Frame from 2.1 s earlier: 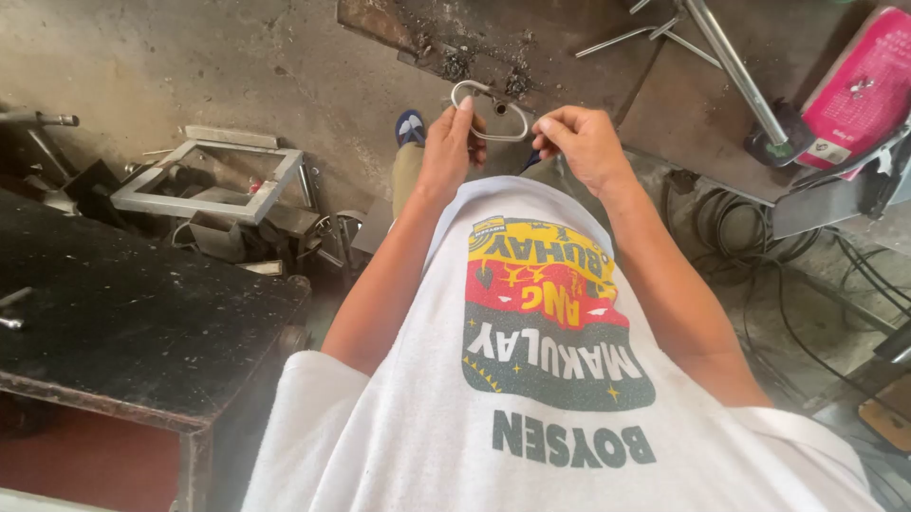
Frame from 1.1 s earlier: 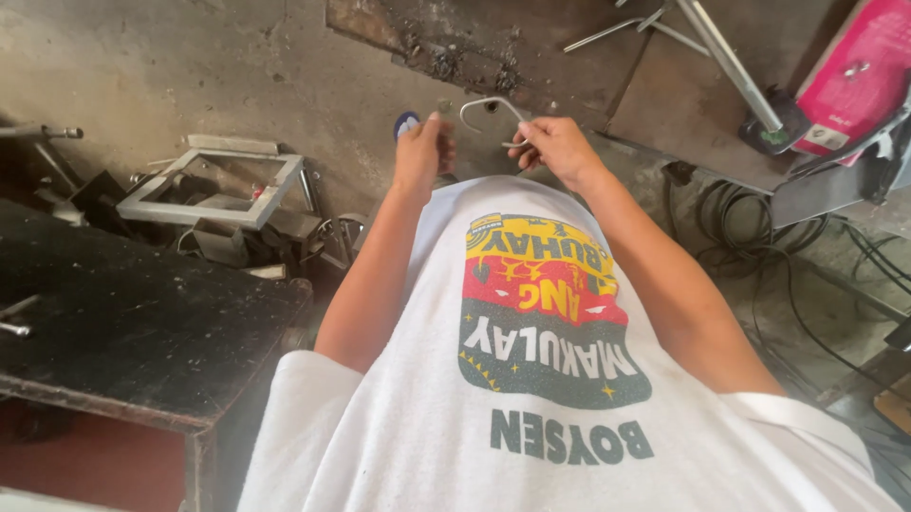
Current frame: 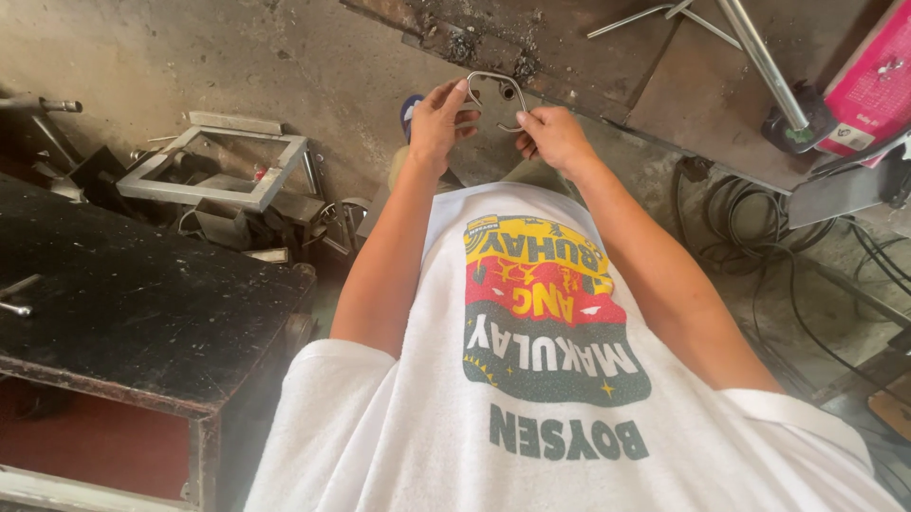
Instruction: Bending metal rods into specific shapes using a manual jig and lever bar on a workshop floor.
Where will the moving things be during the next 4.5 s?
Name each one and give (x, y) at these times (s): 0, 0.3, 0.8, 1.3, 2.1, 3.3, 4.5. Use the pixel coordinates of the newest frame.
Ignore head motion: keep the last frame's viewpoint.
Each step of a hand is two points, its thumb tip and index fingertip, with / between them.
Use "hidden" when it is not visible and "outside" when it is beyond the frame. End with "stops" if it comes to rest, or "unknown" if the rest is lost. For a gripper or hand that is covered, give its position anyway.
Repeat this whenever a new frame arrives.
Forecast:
steel lever bar with pins: (762, 60) (762, 60) (762, 60) (762, 60) (722, 25) (591, 108) (562, 132)
left hand: (462, 84)/(465, 82) (486, 104)/(489, 101) (512, 148)/(506, 133) (505, 121)/(514, 143) stops
right hand: (520, 115)/(519, 135) (529, 103)/(523, 119) (511, 108)/(509, 121) (508, 107)/(507, 121) (745, 70)/(769, 45) (612, 107)/(633, 102) (575, 167)/(593, 157)

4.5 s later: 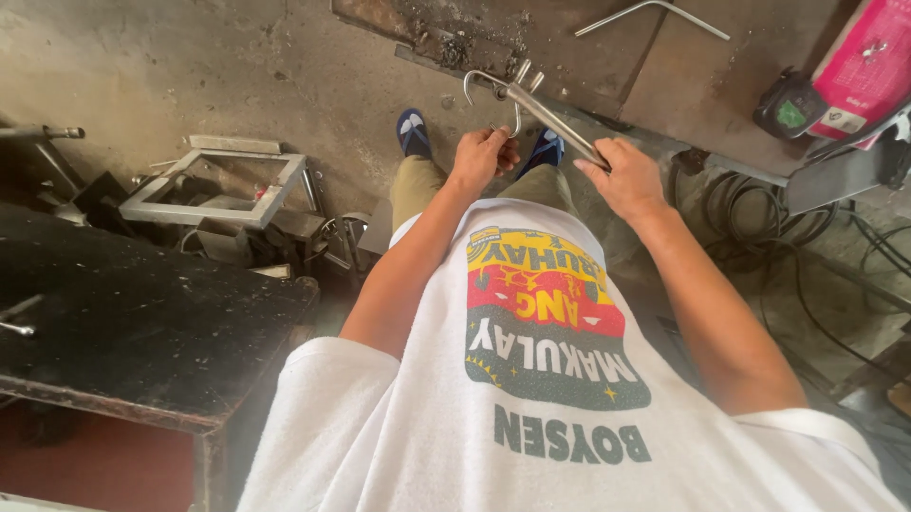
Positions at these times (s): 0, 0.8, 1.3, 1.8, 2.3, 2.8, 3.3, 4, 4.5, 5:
metal rod bent into a loop: (494, 97) (470, 94) (452, 50) outside outside outside (458, 6) outside (444, 0) outside
steel lever bar with pins: (561, 128) (540, 137) (531, 116) (555, 65) (538, 69) (522, 87) (518, 96) (529, 66) (528, 82) (529, 90)
left hand: (504, 128)/(514, 146) (486, 127)/(489, 147) (489, 122)/(480, 111) (486, 61)/(510, 37) (473, 50)/(497, 35) (446, 103)/(460, 95) (467, 48)/(459, 95) (458, 44)/(450, 84) (453, 57)/(439, 94) (468, 48)/(460, 72)
right hand: (578, 165)/(596, 155) (557, 169)/(571, 178) (560, 152)/(562, 160) (584, 125)/(584, 125) (563, 137)/(559, 138) (539, 155)/(538, 153) (539, 160)/(537, 158) (572, 123)/(568, 126) (547, 141)/(544, 140) (554, 158)/(551, 154)

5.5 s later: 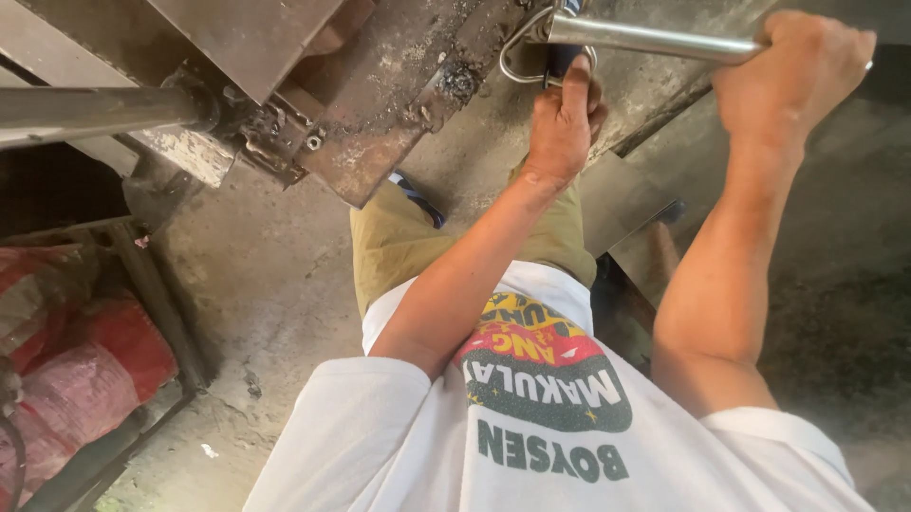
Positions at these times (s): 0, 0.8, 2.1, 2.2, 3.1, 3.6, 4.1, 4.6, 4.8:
metal rod bent into a loop: (541, 51) (552, 135) outside outside outside outside outside outside outside
steel lever bar with pins: (683, 44) (701, 64) outside stops
left hand: (578, 65)/(583, 114) (567, 131)/(589, 171) outside outside outside outside outside outside outside
right hand: (765, 63)/(755, 64) (733, 37)/(766, 50) outside outside outside outside outside outside outside

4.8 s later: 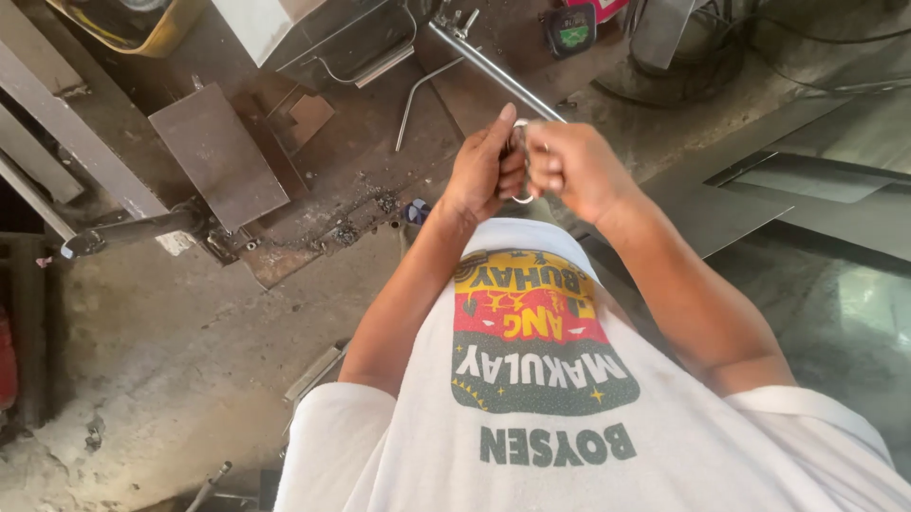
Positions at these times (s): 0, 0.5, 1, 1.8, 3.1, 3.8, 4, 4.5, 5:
metal rod bent into a loop: (522, 159) (556, 70) (588, 26) stops
thin angled metal rod: (414, 87) (414, 87) (455, 113) (490, 198) (482, 233) (476, 235) (478, 235) (476, 234) (480, 226)
steel lever bar with pins: (501, 77) (501, 77) (501, 77) (501, 77) (546, 109) (506, 174) (492, 197) (483, 216) (478, 212)
left hand: (505, 108)/(512, 145) (493, 90)/(496, 92) (444, 141)/(433, 139) (511, 249)/(510, 240) (496, 225)/(503, 217) (491, 226)/(500, 214) (489, 225)/(499, 213) (486, 225)/(496, 211) (489, 219)/(503, 209)
right hand: (535, 127)/(534, 154) (561, 41)/(554, 65) (598, 69)/(598, 70) (485, 214)/(487, 215) (568, 120)/(579, 102) (556, 163)/(564, 147) (539, 183)/(548, 167) (530, 196)/(533, 178) (506, 187)/(502, 163)

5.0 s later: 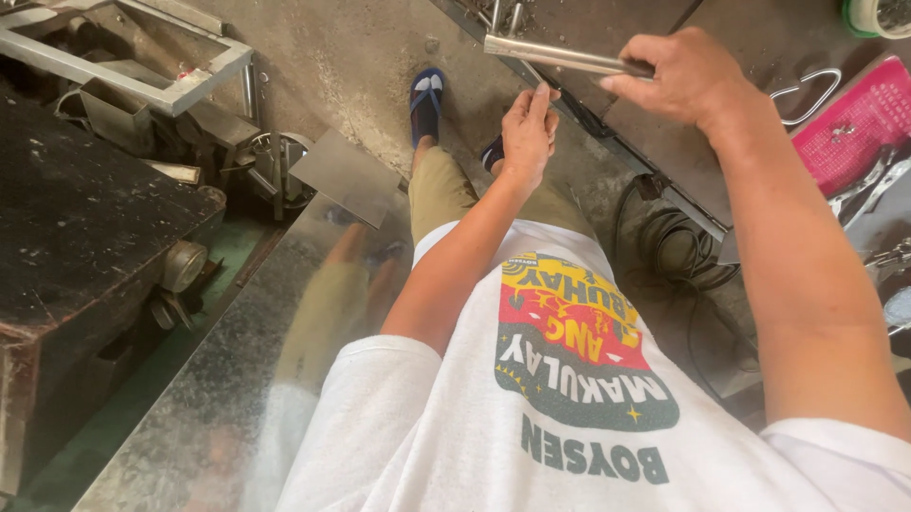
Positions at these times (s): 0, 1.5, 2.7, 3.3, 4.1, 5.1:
thin angled metal rod: (538, 78) outside outside outside outside outside
steel lever bar with pins: (584, 61) outside outside (612, 11) (578, 30) (583, 43)
left hand: (543, 86)/(556, 99) outside/(501, 31) outside outside/(528, 21) outside/(519, 13) (540, 17)/(504, 26)
right hand: (610, 86)/(631, 68) (578, 45)/(648, 57) (576, 15)/(630, 49) (562, 73)/(593, 126) (538, 93)/(565, 139) (522, 96)/(528, 154)

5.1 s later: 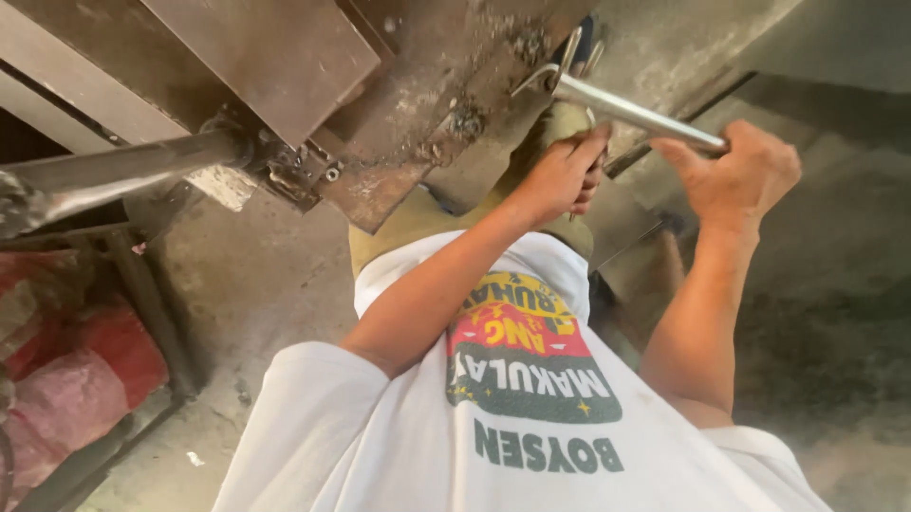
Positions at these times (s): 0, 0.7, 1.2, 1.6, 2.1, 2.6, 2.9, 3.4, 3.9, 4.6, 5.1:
thin angled metal rod: (587, 111) (571, 117) (551, 70) (568, 69) (557, 101) (571, 100) (588, 102) (598, 110) (600, 112) (599, 121) (578, 118)
steel lever bar with pins: (652, 119) (639, 120) (608, 101) (628, 92) (609, 122) (735, 17) (729, 24) outside outside outside outside
left hand: (602, 132)/(591, 167) (585, 121)/(588, 159) (565, 100)/(564, 138) (576, 84)/(575, 122) (566, 114)/(562, 155) (583, 134)/(578, 151) (599, 129)/(587, 156) (605, 135)/(588, 172) (607, 140)/(591, 168) (605, 136)/(588, 167) (597, 128)/(587, 148)
right hand: (659, 156)/(723, 166) (651, 146)/(710, 145) (613, 118)/(679, 132) (633, 122)/(682, 148) (616, 149)/(668, 167) (765, 50)/(832, 36) (777, 36)/(856, 20) outside outside outside outside

